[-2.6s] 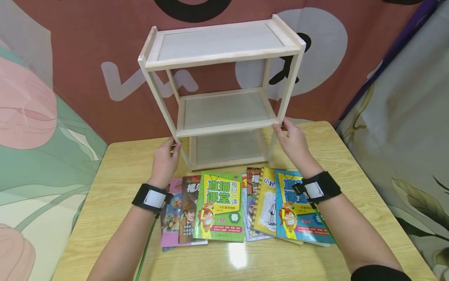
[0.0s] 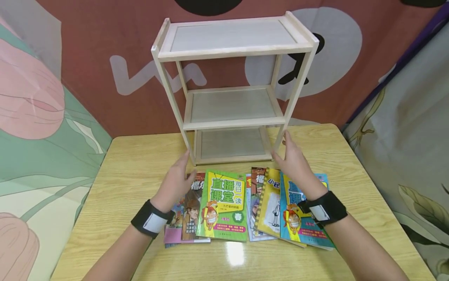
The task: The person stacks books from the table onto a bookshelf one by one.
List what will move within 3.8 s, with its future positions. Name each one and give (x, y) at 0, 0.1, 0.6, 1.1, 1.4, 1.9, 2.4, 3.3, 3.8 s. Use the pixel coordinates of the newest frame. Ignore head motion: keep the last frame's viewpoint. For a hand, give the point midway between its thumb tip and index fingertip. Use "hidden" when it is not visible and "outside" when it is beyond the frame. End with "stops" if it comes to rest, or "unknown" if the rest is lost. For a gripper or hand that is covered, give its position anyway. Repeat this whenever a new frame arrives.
green and yellow book: (223, 204) (223, 204) (223, 204) (222, 202) (223, 201) (222, 199) (223, 191) (221, 192) (228, 178)
left hand: (195, 160) (200, 171) (211, 195) (211, 195) (211, 194) (210, 191) (204, 187) (203, 186) (206, 179)
right hand: (279, 139) (275, 146) (225, 209) (218, 226) (219, 225) (221, 220) (223, 203) (238, 194) (246, 182)

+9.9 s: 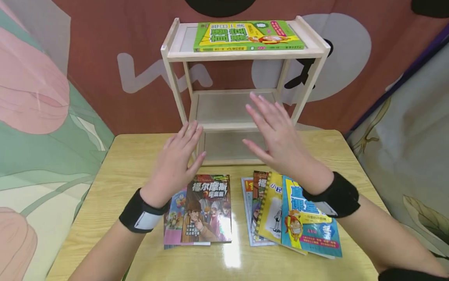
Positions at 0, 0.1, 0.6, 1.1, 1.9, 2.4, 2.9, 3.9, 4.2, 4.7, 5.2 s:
brown Sherlock Holmes book: (208, 208) (208, 208) (208, 208) (206, 207) (209, 208) (218, 200) (218, 204) (221, 202) (222, 191) (225, 182) (227, 179)
left hand: (206, 140) (206, 151) (204, 189) (199, 200) (197, 198) (198, 195) (202, 201) (198, 195) (200, 189) (206, 182) (211, 178)
right hand: (247, 122) (243, 138) (219, 199) (207, 222) (213, 227) (225, 209) (229, 204) (235, 200) (245, 199) (242, 186) (248, 180)

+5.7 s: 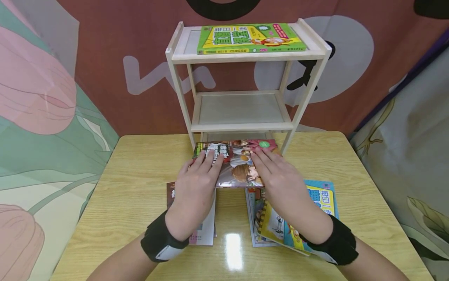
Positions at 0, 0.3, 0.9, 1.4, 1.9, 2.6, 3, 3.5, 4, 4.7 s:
brown Sherlock Holmes book: (235, 162) (241, 150) (243, 132) (243, 131) (242, 121) (240, 109) stops
left hand: (220, 163) (223, 151) (231, 132) (237, 143) (236, 132) (231, 118) stops
right hand: (260, 164) (264, 150) (261, 133) (254, 144) (253, 131) (252, 117) unknown

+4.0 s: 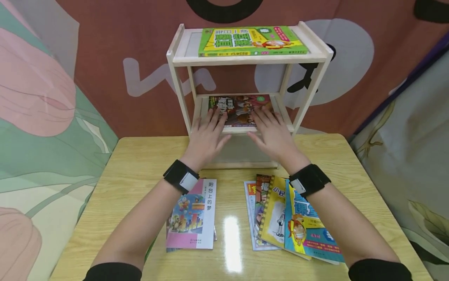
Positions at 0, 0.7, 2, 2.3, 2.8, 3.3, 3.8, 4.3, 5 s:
pink and white book: (192, 214) (192, 214) (193, 212) (195, 212) (198, 212) (201, 210) (203, 208) (204, 203) (209, 205)
right hand: (251, 124) (223, 176) (201, 231) (207, 226) (206, 232) (212, 231) (211, 220) (212, 212) (222, 203)

